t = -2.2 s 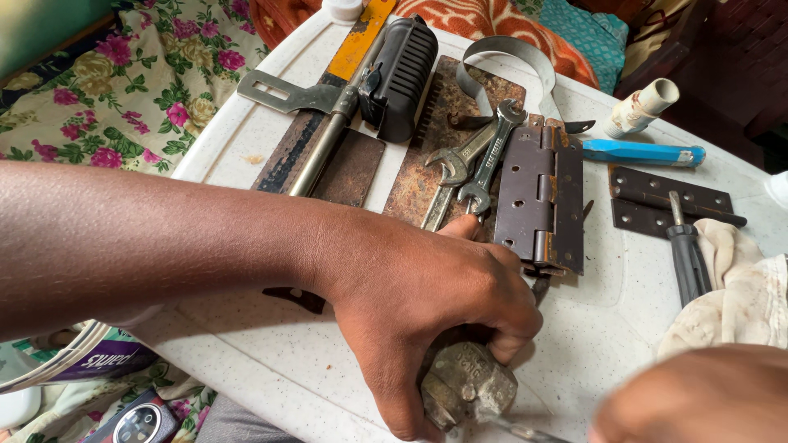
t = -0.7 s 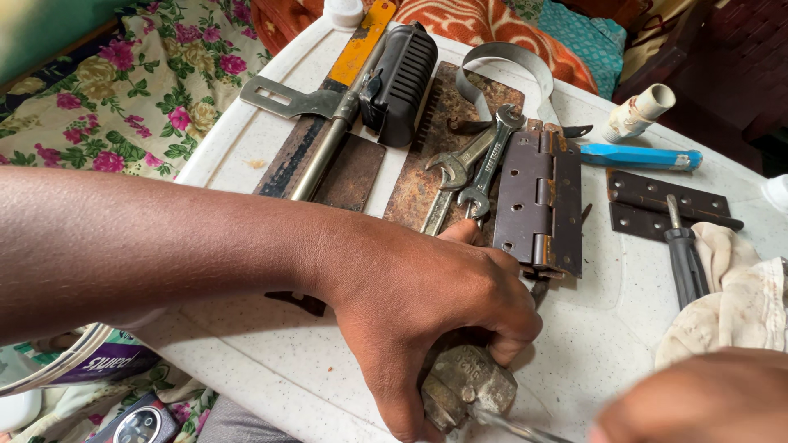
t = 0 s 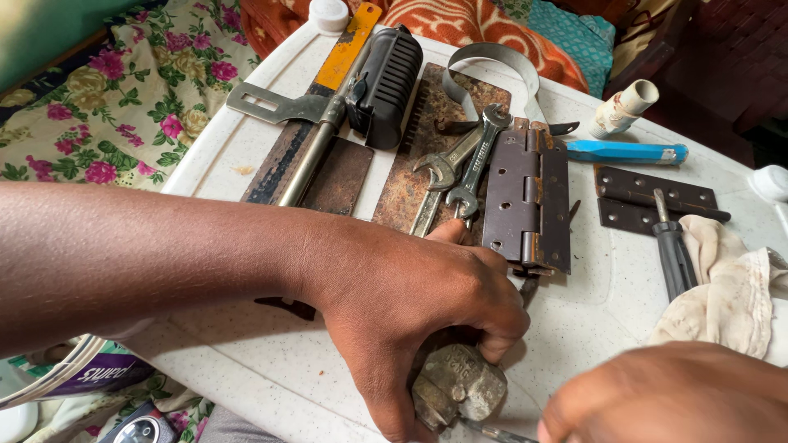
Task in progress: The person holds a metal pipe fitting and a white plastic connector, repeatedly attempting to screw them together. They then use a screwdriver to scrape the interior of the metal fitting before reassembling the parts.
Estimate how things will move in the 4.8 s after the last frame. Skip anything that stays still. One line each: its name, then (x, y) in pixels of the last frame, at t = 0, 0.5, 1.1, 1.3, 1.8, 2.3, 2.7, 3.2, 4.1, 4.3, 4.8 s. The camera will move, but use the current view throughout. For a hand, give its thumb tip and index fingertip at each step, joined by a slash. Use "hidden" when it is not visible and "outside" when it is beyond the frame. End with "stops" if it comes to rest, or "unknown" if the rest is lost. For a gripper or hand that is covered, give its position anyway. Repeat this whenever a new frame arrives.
metal pipe fitting: (458, 383) (462, 383) (458, 381) (459, 373) (494, 347) (494, 336) (492, 330) (487, 339) (471, 367) stops
green-handled screwdriver: (511, 437) (523, 435) (529, 436) (620, 431) (681, 367) (675, 258) (684, 255) (670, 298) (670, 344) (654, 364) (634, 396)
left hand: outside/(450, 359) (418, 442)/(462, 359) outside/(480, 376) (423, 440)/(481, 369) (493, 381)/(503, 333) (522, 283)/(512, 301) (522, 273)/(525, 296) (528, 286)/(515, 304) (418, 435)/(512, 332) (416, 436)/(514, 338) (415, 442)/(491, 360)
right hand: outside/(635, 419) outside/(618, 411) (655, 432)/(609, 401) (675, 415)/(622, 386) (732, 332)/(713, 315) (787, 191)/(746, 185) outside/(730, 249) (782, 253)/(709, 264) (698, 308)/(676, 289) (729, 336)/(710, 317) (693, 390)/(673, 351)

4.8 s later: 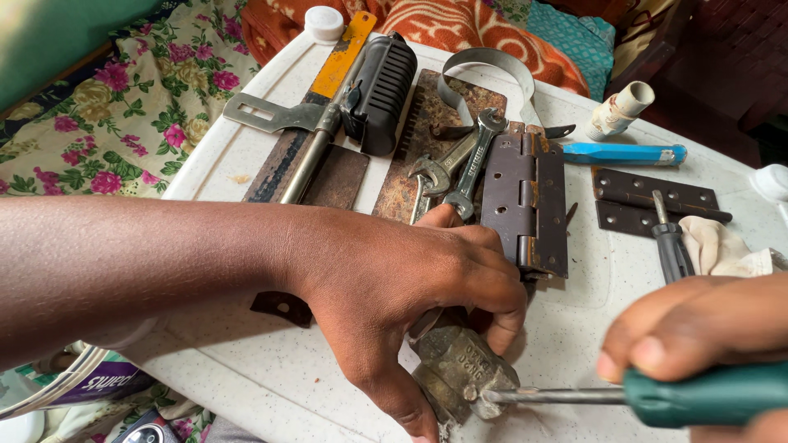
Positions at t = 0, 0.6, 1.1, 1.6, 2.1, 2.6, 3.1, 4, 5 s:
green-handled screwdriver: (633, 396) (642, 421) (641, 432) (618, 421) (568, 433) (529, 435) (537, 435) (495, 432) (526, 432)
left hand: outside/(483, 364) outside/(479, 358) outside/(482, 365) outside/(478, 359) outside/(471, 364) outside/(472, 363) stops
right hand: (692, 389)/(669, 350) (673, 399)/(646, 383) (701, 430)/(658, 404) outside/(629, 420) outside/(594, 412) outside/(593, 435) outside/(592, 427) outside (625, 435)/(623, 426)

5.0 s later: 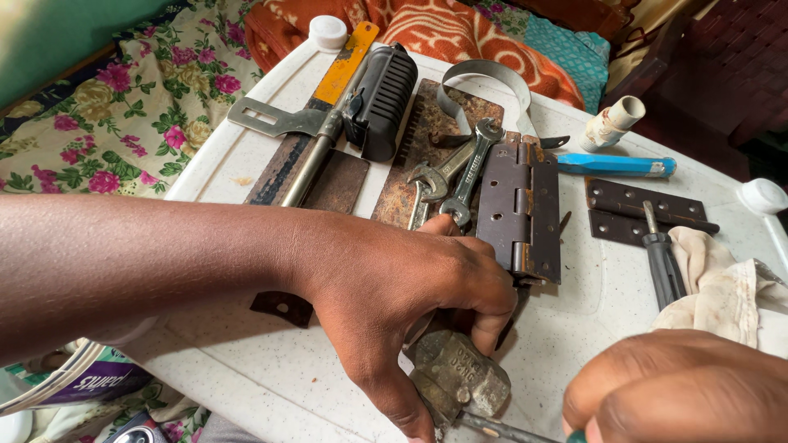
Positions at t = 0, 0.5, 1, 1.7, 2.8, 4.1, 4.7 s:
metal pipe fitting: (456, 374) (458, 374) (456, 376) (472, 362) (478, 354) (479, 346) (480, 346)
green-handled screwdriver: (523, 436) (524, 435) (517, 438) (604, 438) (679, 433) (673, 437) (683, 431)
left hand: (405, 442)/(469, 361) (404, 442)/(467, 361) outside/(465, 366) (481, 428)/(476, 378) (438, 396)/(489, 343) (444, 384)/(470, 325) (449, 387)/(478, 326)
right hand: (621, 440)/(619, 431) outside outside (720, 419)/(660, 399) (745, 429)/(735, 399) (745, 432)/(705, 432) (721, 409)/(698, 410)

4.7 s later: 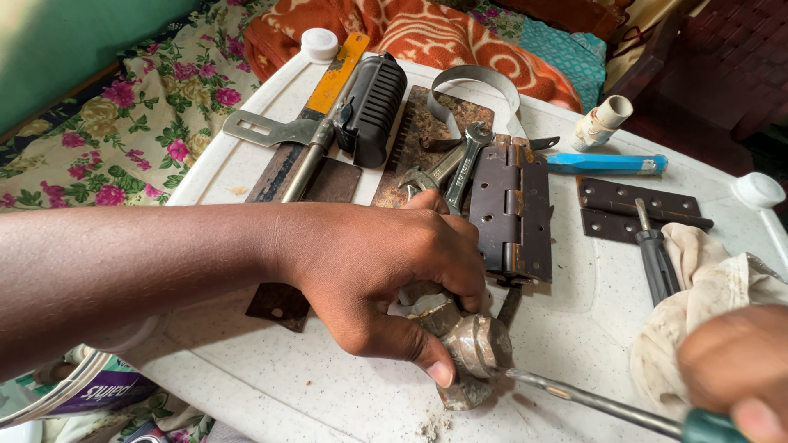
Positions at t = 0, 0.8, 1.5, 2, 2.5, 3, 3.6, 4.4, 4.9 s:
metal pipe fitting: (468, 348) (466, 347) (456, 358) (455, 355) (455, 357) (455, 357) (456, 360) (452, 378) (424, 238)
green-handled screwdriver: (683, 429) (673, 427) (700, 407) (676, 394) (691, 364) (724, 366) (717, 369) (671, 326) (538, 276)
left hand: (437, 390)/(467, 328) (431, 392)/(465, 332) (427, 418)/(458, 341) (428, 420)/(458, 342) (427, 420)/(456, 342) (427, 420)/(455, 345) (426, 423)/(454, 348) (417, 437)/(431, 364) (436, 308)/(437, 223)
right hand: (719, 405)/(699, 408) (714, 407)/(692, 414) (730, 389)/(691, 399) (723, 342)/(700, 369) (688, 359)/(695, 372) (666, 330)/(675, 332) (718, 338)/(691, 368) (777, 284)/(720, 299) (550, 309)/(523, 257)

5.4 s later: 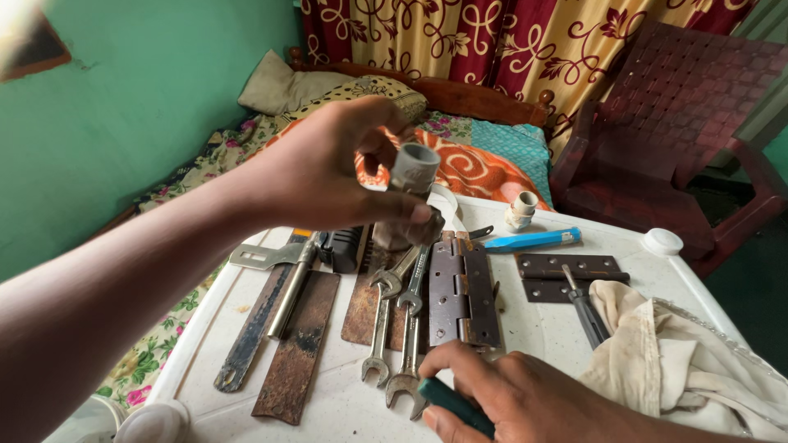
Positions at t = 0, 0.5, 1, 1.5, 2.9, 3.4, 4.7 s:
metal pipe fitting: (410, 197) (482, 175) (487, 190) (484, 195) (478, 194) (480, 186) (458, 195)
left hand: (415, 214)/(406, 150) (496, 162)/(499, 153) (496, 166)/(493, 163) (489, 183)/(491, 161) (460, 196)/(475, 174) (473, 214)/(465, 174) (464, 224)/(460, 184)
right hand: (440, 420)/(435, 377) (439, 428)/(430, 390) (441, 438)/(448, 411) (458, 434)/(421, 388) (533, 197)/(538, 166) (517, 221)/(524, 189) (512, 228)/(518, 199)

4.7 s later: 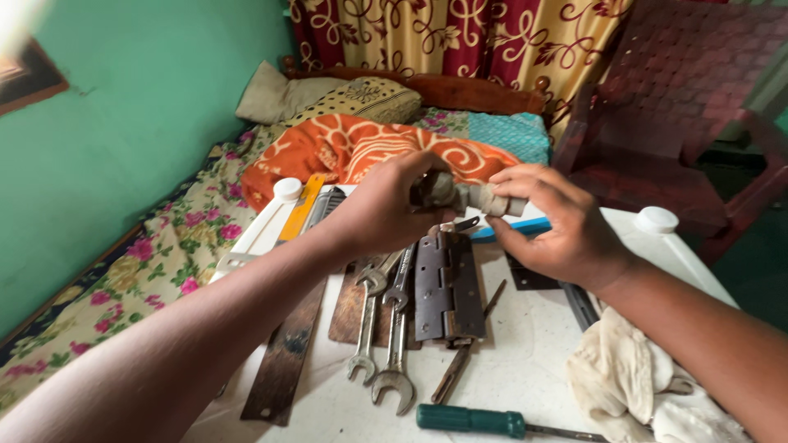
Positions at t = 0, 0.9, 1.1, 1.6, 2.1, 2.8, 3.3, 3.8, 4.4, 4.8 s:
metal pipe fitting: (441, 192) (445, 200) (446, 204) stops
white plastic pipe connector: (496, 201) (494, 204) (494, 206) (500, 204) (498, 207) (498, 206) (502, 225) (519, 240) (518, 245) (496, 199)
right hand: (496, 220)/(498, 192) (494, 224)/(491, 195) (495, 224)/(492, 195) (495, 218)/(499, 189) (493, 229)/(496, 194) (490, 225)/(491, 178) (487, 247)/(488, 196) (508, 260)/(492, 226) (500, 259)/(500, 244) (489, 212)/(489, 180)

